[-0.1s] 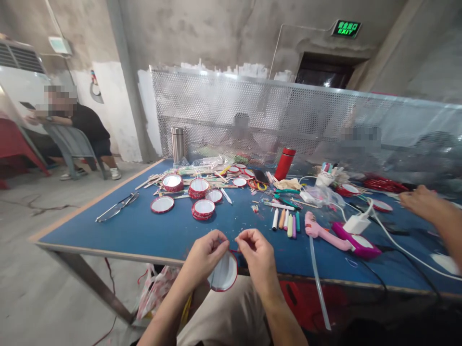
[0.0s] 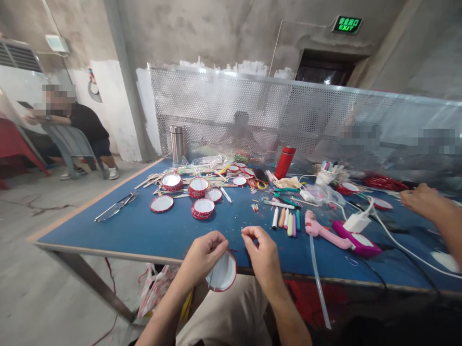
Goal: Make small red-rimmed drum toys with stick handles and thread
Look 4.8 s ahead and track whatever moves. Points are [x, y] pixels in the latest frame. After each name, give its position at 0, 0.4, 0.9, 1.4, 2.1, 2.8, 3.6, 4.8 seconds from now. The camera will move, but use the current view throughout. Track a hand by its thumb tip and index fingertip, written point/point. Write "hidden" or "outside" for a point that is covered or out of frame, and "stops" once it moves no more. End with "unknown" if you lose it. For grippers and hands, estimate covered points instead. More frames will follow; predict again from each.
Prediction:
left hand: [228, 242]/[225, 251] [228, 241]/[224, 254] [228, 239]/[226, 249] [228, 240]/[225, 251] [228, 240]/[225, 249] [229, 248]/[225, 256] [222, 242]/[219, 251] [231, 248]/[236, 240]
right hand: [242, 238]/[240, 239] [232, 244]/[231, 250] [233, 239]/[230, 246] [236, 236]/[233, 243] [233, 240]/[228, 239] [236, 239]/[234, 244] [226, 252]/[227, 254] [230, 246]/[229, 248]

